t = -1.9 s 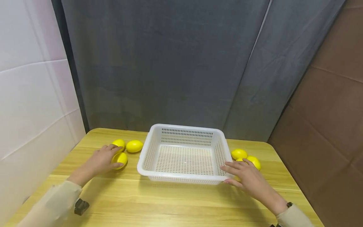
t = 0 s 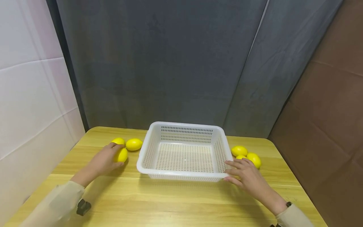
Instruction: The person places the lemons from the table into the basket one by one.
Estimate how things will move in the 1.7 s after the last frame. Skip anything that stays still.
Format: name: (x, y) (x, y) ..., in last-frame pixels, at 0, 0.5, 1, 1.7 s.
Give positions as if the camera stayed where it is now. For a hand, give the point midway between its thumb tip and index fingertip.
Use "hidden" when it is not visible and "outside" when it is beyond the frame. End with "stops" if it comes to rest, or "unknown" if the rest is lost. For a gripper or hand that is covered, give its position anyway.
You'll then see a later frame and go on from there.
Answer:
yellow lemon: (121, 155) (121, 142) (124, 135) (136, 127)
left hand: (118, 154) (118, 141) (121, 135) (132, 127)

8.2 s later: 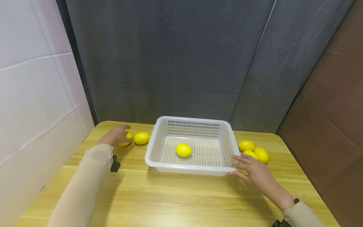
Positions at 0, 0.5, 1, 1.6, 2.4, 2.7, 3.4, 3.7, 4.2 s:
yellow lemon: (126, 139) (128, 137) (127, 135) (131, 131) (134, 141) (135, 142) (142, 138) (148, 136) (158, 131)
left hand: (124, 134) (124, 135) (123, 134) (127, 131) (131, 143) (132, 143) (139, 140) (144, 138) (154, 134)

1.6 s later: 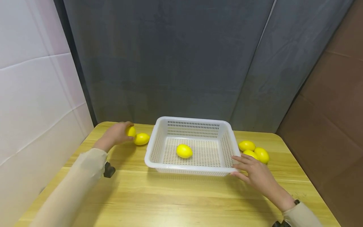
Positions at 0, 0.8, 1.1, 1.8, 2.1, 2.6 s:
yellow lemon: (130, 132) (134, 142) (135, 143) (142, 139) (147, 136) (157, 132)
left hand: (126, 131) (130, 144) (131, 144) (139, 141) (144, 139) (154, 134)

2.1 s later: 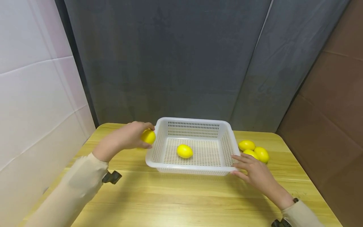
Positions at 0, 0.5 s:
yellow lemon: (148, 137) (158, 133)
left hand: (145, 139) (155, 135)

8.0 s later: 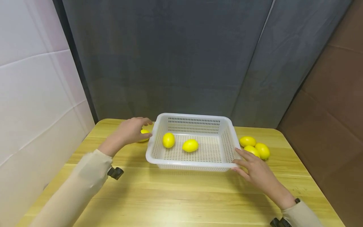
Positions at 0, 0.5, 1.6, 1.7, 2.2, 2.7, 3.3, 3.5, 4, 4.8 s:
yellow lemon: (143, 135) (143, 135) (145, 135) (146, 135) (144, 136) (141, 133) (139, 134) (140, 135) (141, 134) (152, 136)
left hand: (144, 130) (137, 131) (140, 132) (140, 132) (139, 135) (136, 133) (133, 135) (133, 136) (134, 136) (146, 137)

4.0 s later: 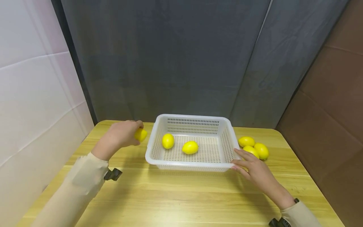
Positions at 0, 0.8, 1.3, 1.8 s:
yellow lemon: (141, 135) (152, 136) (166, 132) (177, 125)
left hand: (134, 137) (145, 138) (159, 135) (170, 127)

